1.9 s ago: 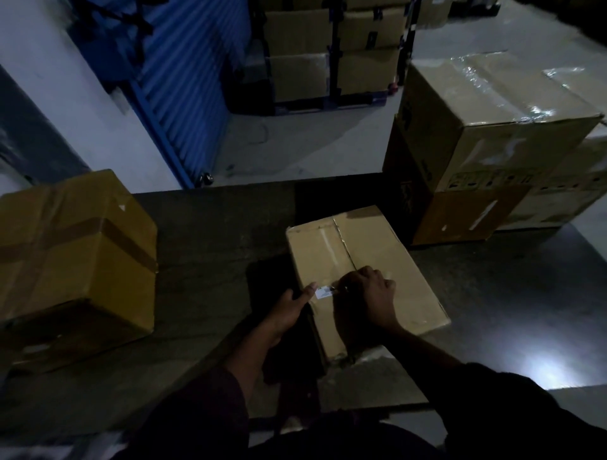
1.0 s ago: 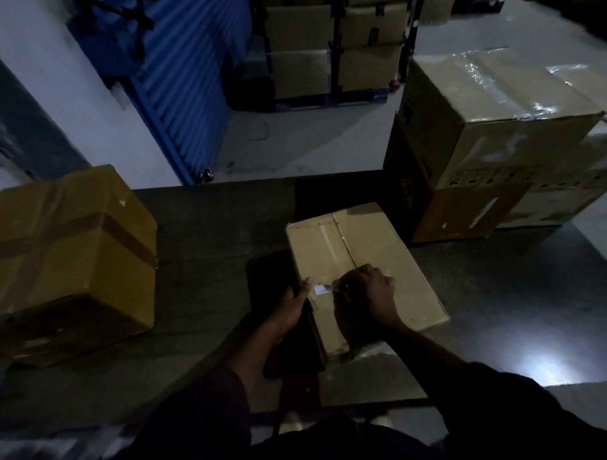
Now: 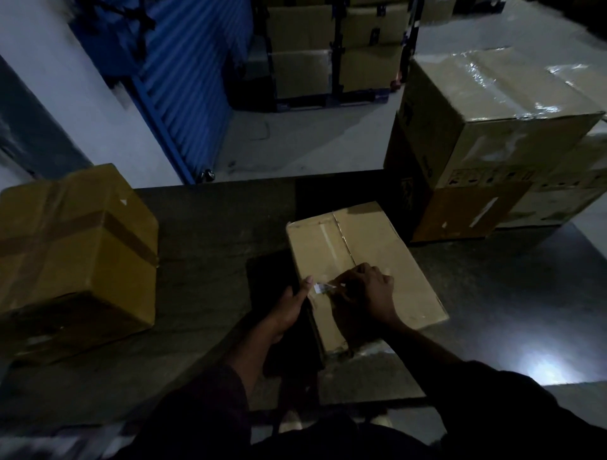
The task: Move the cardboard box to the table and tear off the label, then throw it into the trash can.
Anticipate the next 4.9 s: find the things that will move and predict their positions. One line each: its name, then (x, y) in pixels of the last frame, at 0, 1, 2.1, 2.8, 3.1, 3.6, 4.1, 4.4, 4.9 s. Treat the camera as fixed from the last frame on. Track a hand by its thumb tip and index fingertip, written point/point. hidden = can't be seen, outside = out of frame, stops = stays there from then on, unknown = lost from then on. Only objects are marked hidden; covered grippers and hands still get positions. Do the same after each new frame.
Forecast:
tan cardboard box: (365, 278) (365, 278) (365, 278) (365, 278) (365, 278) (365, 278) (365, 278) (347, 281) (331, 203)
small white label: (321, 287) (400, 279) outside outside hidden hidden hidden hidden hidden
left hand: (311, 275)/(307, 282) (376, 271)/(361, 275) outside outside outside outside (410, 274)/(397, 261) (336, 288)/(299, 269) (296, 204)/(265, 189)
right hand: (336, 290)/(336, 280) (422, 284)/(410, 288) outside outside outside outside (439, 278)/(444, 274) (396, 292)/(421, 269) (380, 227)/(417, 193)

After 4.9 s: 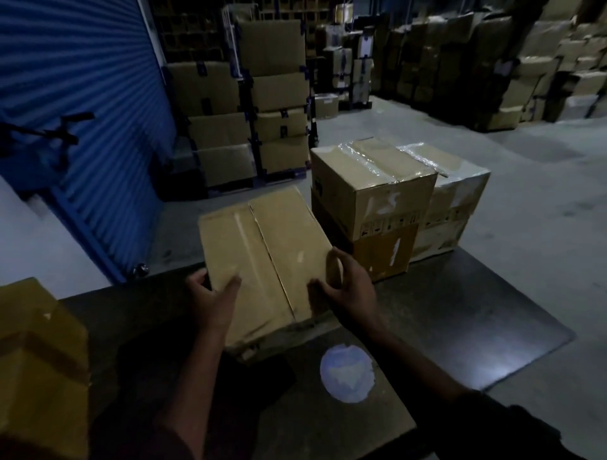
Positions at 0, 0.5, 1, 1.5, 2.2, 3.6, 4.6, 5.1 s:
tan cardboard box: (270, 270) (324, 154) (456, 111) (478, 114) (448, 136) hidden hidden hidden
yellow-brown cross-taped cardboard box: (40, 372) (40, 372) (40, 372) (40, 372) (40, 372) (40, 372) outside (164, 337)
left hand: (240, 277)/(208, 270) (264, 132)/(244, 118) (434, 83)/(401, 78) (471, 86)/(440, 90) (428, 118)/(407, 110) (110, 334)/(86, 328) outside (121, 357)/(115, 397)
right hand: (312, 281)/(334, 248) (389, 144)/(411, 123) (524, 89)/(531, 83) (536, 83)/(539, 79) (489, 111)/(487, 106) (133, 316)/(133, 305) outside/(9, 381) (207, 309)/(218, 299)

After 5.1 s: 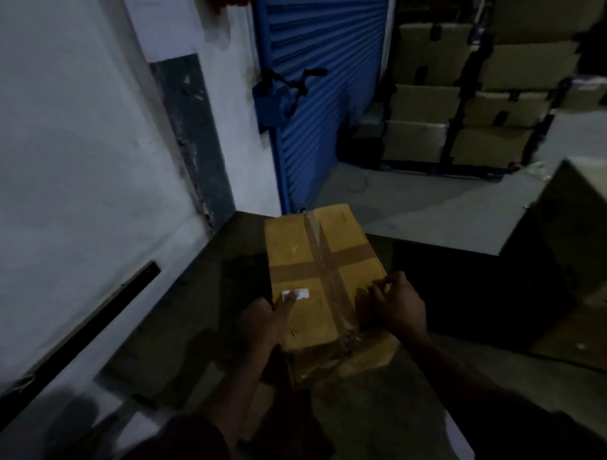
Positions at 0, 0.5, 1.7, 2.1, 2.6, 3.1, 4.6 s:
yellow-brown cross-taped cardboard box: (327, 289) (406, 332) (398, 326) (390, 330) stops
small white barcode label: (296, 294) (296, 294) (393, 357) (396, 355) (430, 335) (571, 387) outside
left hand: (296, 288)/(280, 314) (421, 353)/(375, 372) (394, 350)/(366, 344) (393, 348)/(365, 345) (401, 340)/(380, 347) (541, 381)/(528, 371) outside
right hand: (371, 286)/(383, 282) (465, 349)/(467, 344) (412, 355)/(420, 348) (413, 356)/(425, 353) (442, 348)/(451, 351) (573, 405)/(573, 406) outside

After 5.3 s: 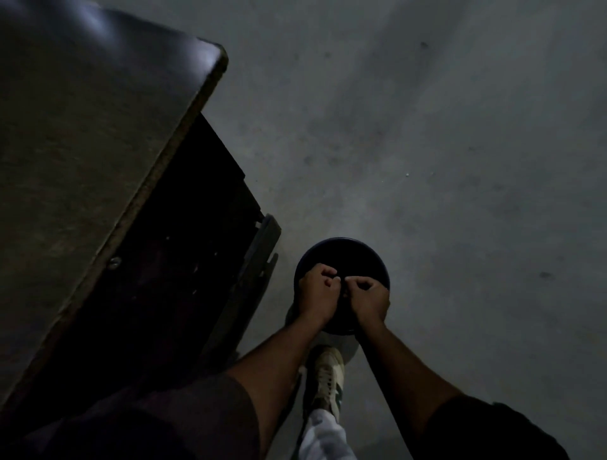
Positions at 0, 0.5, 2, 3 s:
left hand: (337, 278)/(335, 274) (58, 236)/(67, 230) unknown
right hand: (350, 280)/(346, 282) (85, 231)/(83, 243) unknown

